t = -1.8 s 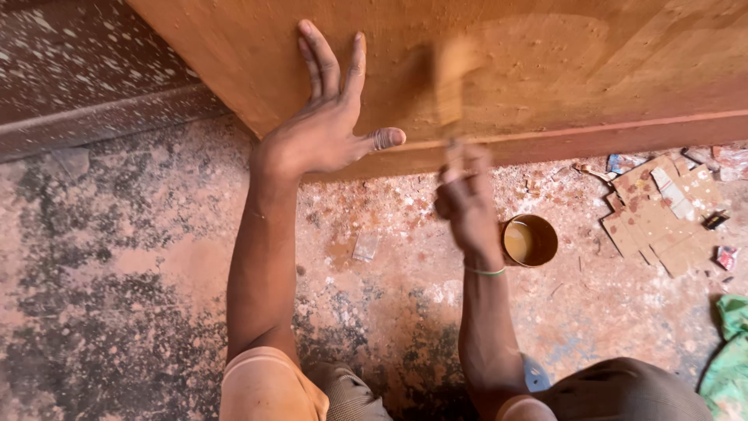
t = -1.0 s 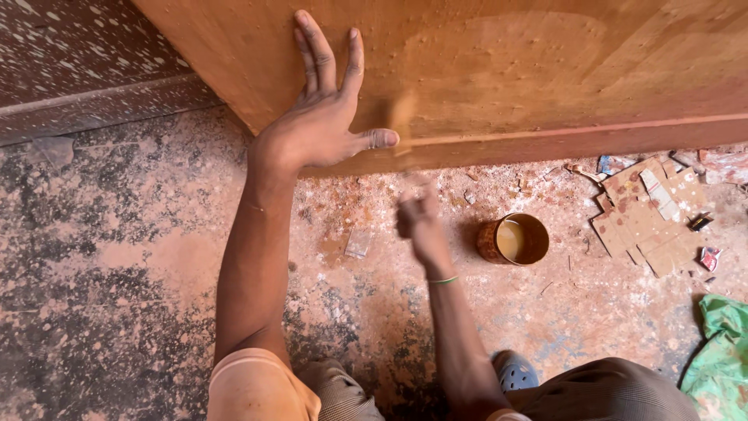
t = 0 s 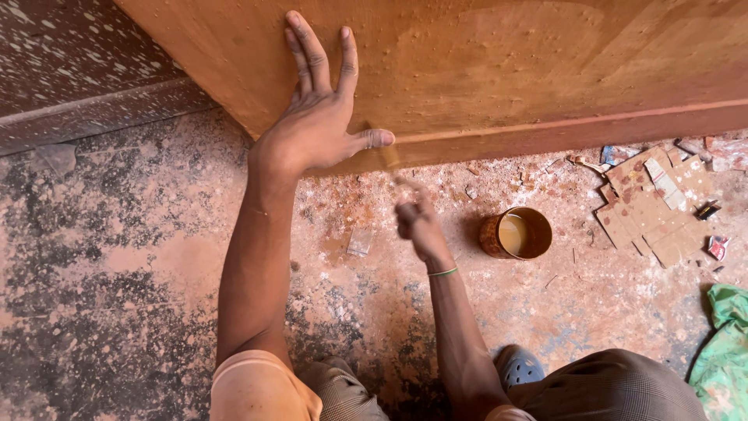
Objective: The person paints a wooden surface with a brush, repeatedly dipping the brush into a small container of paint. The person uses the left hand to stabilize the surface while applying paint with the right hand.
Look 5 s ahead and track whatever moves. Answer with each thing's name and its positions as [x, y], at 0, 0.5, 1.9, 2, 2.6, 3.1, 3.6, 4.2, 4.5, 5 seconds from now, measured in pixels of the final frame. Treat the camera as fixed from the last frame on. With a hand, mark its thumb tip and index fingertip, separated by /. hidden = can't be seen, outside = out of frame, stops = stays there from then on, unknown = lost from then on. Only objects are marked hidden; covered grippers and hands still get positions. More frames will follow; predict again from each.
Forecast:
wooden-handled paintbrush: [393, 167] [458, 159] [524, 159] [526, 157] [416, 163] [425, 178] [478, 135] [526, 136] [469, 176] [496, 135]
right hand: [401, 201]/[399, 182] [442, 194]/[447, 177] [509, 185]/[514, 175] [511, 186]/[513, 173] [419, 200]/[421, 175] [430, 203]/[433, 180] [473, 186]/[482, 158] [507, 179]/[523, 154] [467, 198]/[475, 180] [483, 181]/[497, 157]

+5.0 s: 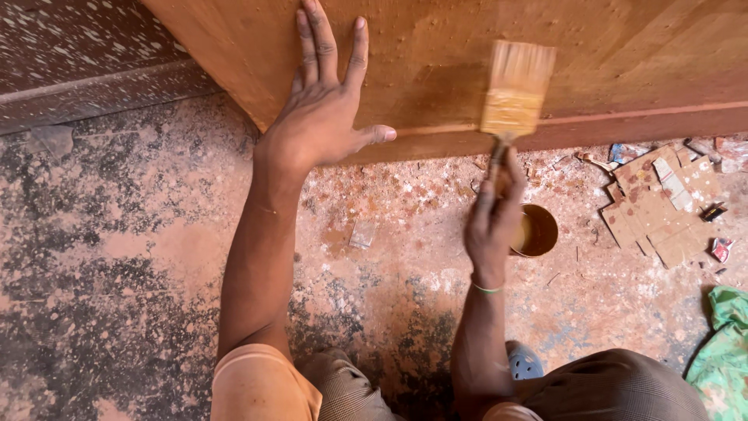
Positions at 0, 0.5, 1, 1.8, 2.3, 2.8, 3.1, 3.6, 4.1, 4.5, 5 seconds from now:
wooden-handled paintbrush: [507, 129] [403, 158] [385, 169] [398, 149] [405, 157] [389, 155] [385, 180] [391, 115] [363, 153] outside [428, 145]
left hand: [389, 136]/[354, 17] [391, 138]/[349, 21] [377, 120]/[348, 19] [368, 106]/[348, 19] [368, 102]/[347, 19] [366, 105]/[345, 19] [365, 107]/[341, 20] [329, 108]/[311, 36] [310, 74]/outside outside [369, 52]/outside
right hand: [492, 176]/[508, 152] [409, 200]/[412, 175] [391, 198]/[391, 176] [408, 192]/[407, 166] [411, 199]/[413, 172] [395, 190]/[397, 158] [387, 201]/[391, 180] [402, 180]/[402, 149] [373, 194]/[369, 169] [511, 68]/outside [442, 184]/[432, 151]

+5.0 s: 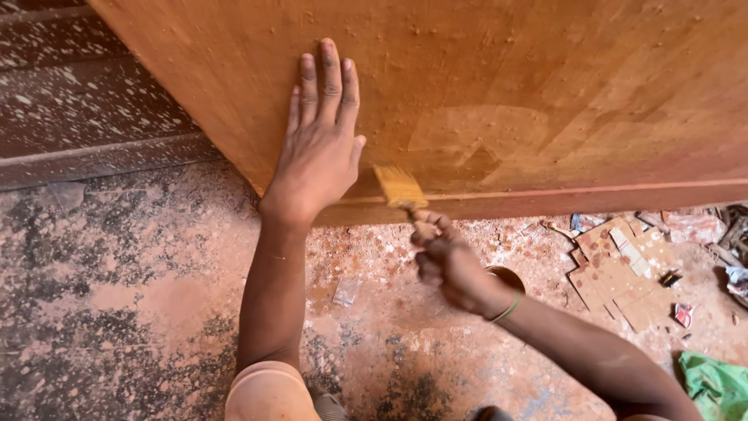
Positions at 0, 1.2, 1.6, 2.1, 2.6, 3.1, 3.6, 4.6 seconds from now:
wooden-handled paintbrush: [409, 205] [550, 125] [519, 151] [502, 178] [580, 127] [486, 212] [607, 133] [491, 201]
left hand: [361, 133]/[345, 55] [420, 164]/[388, 81] [419, 166]/[391, 80] [419, 165]/[390, 78] [419, 162]/[388, 77] [419, 160]/[386, 75] [422, 160]/[387, 75] [375, 199]/[356, 117]
right hand: [421, 238]/[413, 211] [562, 200]/[558, 167] [512, 201]/[515, 187] [513, 206]/[506, 195] [559, 175]/[570, 161] [486, 246]/[487, 229] [601, 194]/[611, 173] [475, 240]/[489, 220]

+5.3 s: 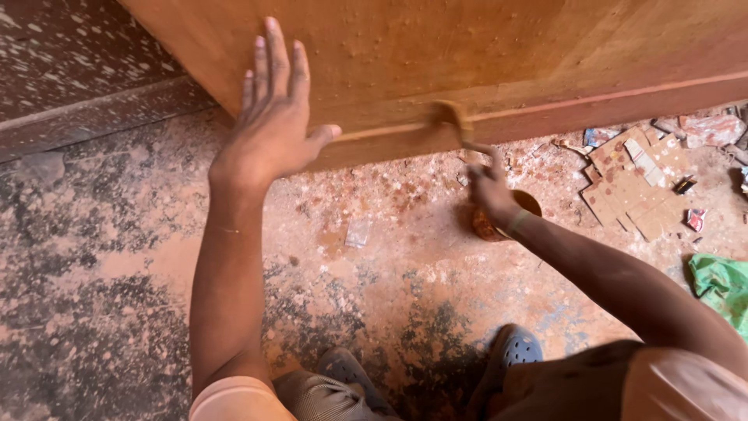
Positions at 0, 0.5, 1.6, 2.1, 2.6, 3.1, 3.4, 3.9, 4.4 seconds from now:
wooden-handled paintbrush: [465, 137] [474, 145] [458, 146] [473, 101] [417, 173] [436, 84] [397, 152] [422, 90] [438, 159]
left hand: [338, 128]/[290, 35] [360, 126]/[310, 43] [374, 114]/[306, 38] stops
right hand: [472, 171]/[475, 148] [471, 184]/[473, 172] [461, 181]/[466, 167] [479, 164]/[489, 122] [421, 199]/[421, 178] [448, 157]/[451, 117] [405, 182]/[398, 158] [443, 139]/[435, 106] [445, 184]/[443, 168]

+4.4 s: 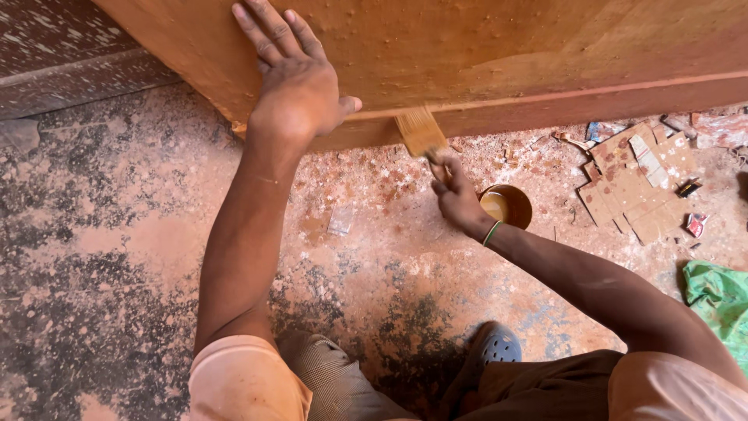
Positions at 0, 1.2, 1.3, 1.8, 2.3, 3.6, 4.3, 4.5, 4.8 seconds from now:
wooden-handled paintbrush: [429, 150] [484, 127] [476, 143] [546, 58] [512, 133] [470, 130] [487, 151] [506, 150] [404, 164]
left hand: [358, 99]/[287, 9] [360, 95]/[285, 9] [360, 94]/[285, 8] [361, 94]/[286, 4] [360, 95]/[284, 4] [346, 160]/[314, 83] [352, 178]/[332, 120] [351, 178]/[331, 119] [348, 178]/[326, 118]
right hand: [435, 177]/[434, 159] [484, 174]/[486, 148] [480, 180]/[483, 155] [550, 114]/[556, 86] [506, 168]/[513, 150] [470, 149]/[470, 149] [489, 177]/[493, 167] [499, 169]/[502, 165] [419, 187]/[413, 175]

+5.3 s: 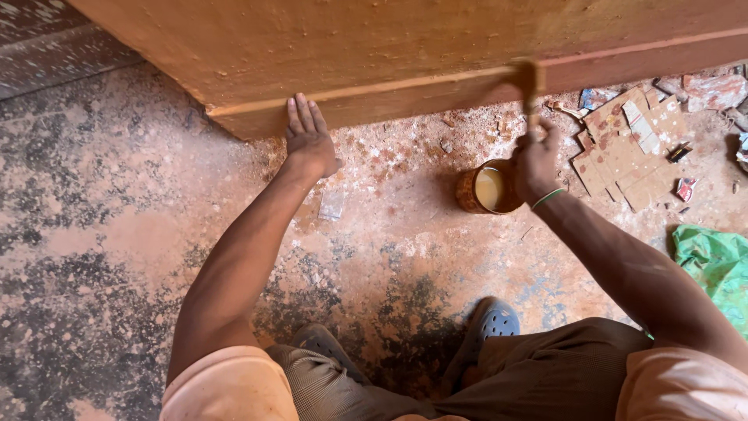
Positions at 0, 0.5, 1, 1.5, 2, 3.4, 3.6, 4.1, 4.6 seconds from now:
wooden-handled paintbrush: [532, 105] [462, 119] [540, 104] [396, 149] [500, 119] [522, 193] [518, 195] [514, 147] [446, 87]
left hand: [341, 163]/[308, 102] [342, 163]/[307, 100] [342, 164]/[312, 100] [337, 164]/[311, 101] [338, 164]/[312, 101] [423, 187]/[434, 128] [439, 192]/[454, 131] [351, 173]/[344, 110] [299, 162]/[254, 113]
right hand: [528, 129]/[533, 120] [476, 149]/[472, 140] [536, 128]/[540, 123] [419, 173]/[416, 158] [498, 140]/[497, 133] [537, 207]/[520, 195] [535, 209]/[517, 195] [539, 181]/[532, 160] [479, 123]/[462, 101]

